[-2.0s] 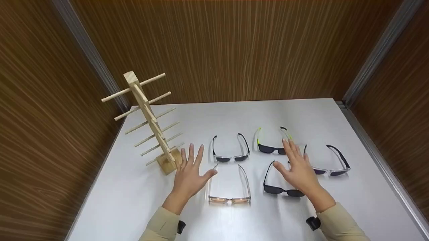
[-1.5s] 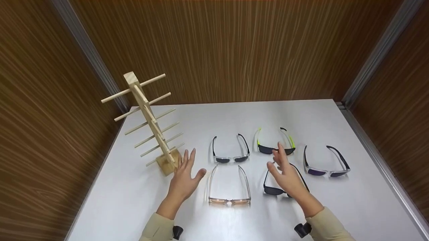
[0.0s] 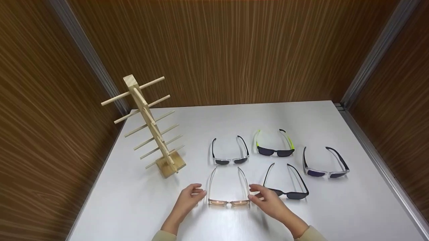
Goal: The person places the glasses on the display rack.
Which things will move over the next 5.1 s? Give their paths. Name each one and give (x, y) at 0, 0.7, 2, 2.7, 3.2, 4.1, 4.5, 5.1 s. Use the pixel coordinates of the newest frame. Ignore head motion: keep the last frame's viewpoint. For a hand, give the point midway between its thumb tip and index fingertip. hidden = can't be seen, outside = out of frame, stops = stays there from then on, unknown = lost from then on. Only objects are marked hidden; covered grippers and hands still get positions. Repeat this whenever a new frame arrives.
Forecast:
clear peach-tinted glasses: (229, 202) (229, 203) (223, 196) (215, 191) (206, 188) (190, 184) (183, 180) (177, 174)
left hand: (208, 186) (213, 195) (206, 191) (197, 188) (189, 187) (174, 188) (168, 184) (161, 178)
right hand: (251, 188) (251, 196) (245, 184) (236, 177) (228, 173) (209, 167) (202, 162) (195, 157)

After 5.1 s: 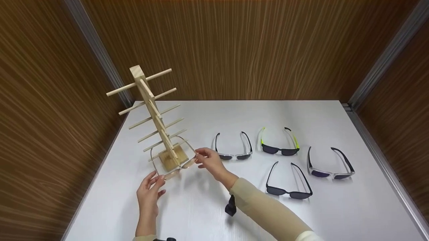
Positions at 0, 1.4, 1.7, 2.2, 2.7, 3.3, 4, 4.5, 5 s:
left hand: (164, 171) (163, 163) (163, 164) (163, 166) (163, 170) (168, 179) (180, 178) (188, 174) (198, 170)
right hand: (199, 152) (197, 146) (197, 148) (198, 150) (205, 154) (211, 160) (219, 162) (226, 160) (238, 158)

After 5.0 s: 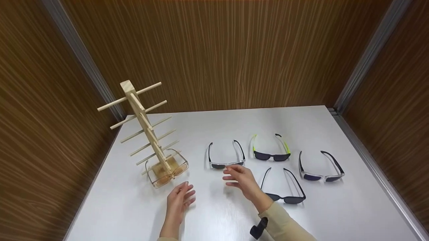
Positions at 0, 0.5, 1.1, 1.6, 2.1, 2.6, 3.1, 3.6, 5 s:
left hand: (192, 181) (201, 176) (211, 175) (220, 174) (227, 175) (239, 179) (252, 184) (260, 188) (266, 187)
right hand: (231, 167) (246, 165) (260, 165) (273, 166) (289, 165) (309, 169) (315, 183) (313, 193) (306, 191)

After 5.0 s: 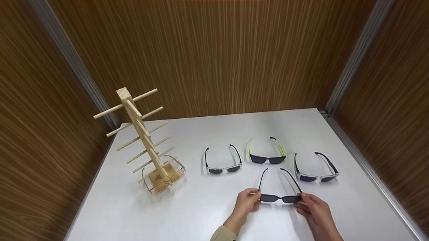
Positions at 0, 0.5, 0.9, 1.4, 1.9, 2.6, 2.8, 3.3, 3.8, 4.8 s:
all-black sunglasses: (280, 198) (277, 196) (272, 195) (265, 192) (258, 189) (244, 186) (240, 185) (230, 183) (218, 182) (198, 183)
left hand: (263, 189) (260, 189) (256, 187) (249, 185) (242, 183) (228, 182) (224, 182) (213, 181) (201, 181) (180, 185)
right hand: (302, 192) (299, 189) (294, 187) (287, 184) (279, 180) (265, 176) (261, 174) (251, 171) (238, 169) (217, 167)

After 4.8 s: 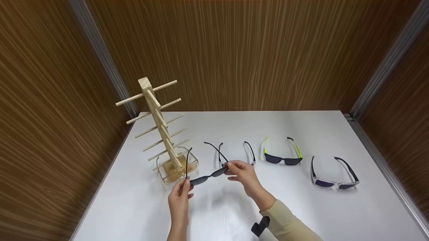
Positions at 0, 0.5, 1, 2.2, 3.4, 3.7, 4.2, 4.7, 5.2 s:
all-black sunglasses: (210, 176) (199, 175) (189, 175) (178, 163) stops
left hand: (192, 177) (181, 178) (170, 179) (162, 168) (162, 169) (160, 171) (161, 174) (164, 177) (171, 178)
right hand: (230, 163) (218, 160) (207, 159) (197, 146) (198, 149) (200, 149) (203, 150) (210, 151) (218, 153)

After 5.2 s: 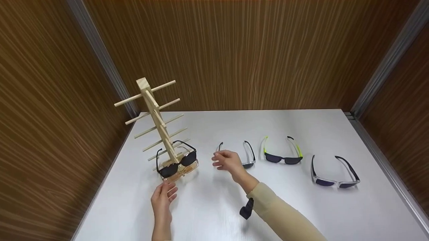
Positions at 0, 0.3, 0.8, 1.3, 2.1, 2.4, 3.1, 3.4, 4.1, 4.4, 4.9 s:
left hand: (171, 178) (177, 179) (189, 178) (200, 177) (213, 169) (217, 167) (222, 163) (223, 162) stops
right hand: (218, 153) (223, 155) (231, 159) (240, 163) (259, 164) (265, 164) (261, 160) (259, 160) stops

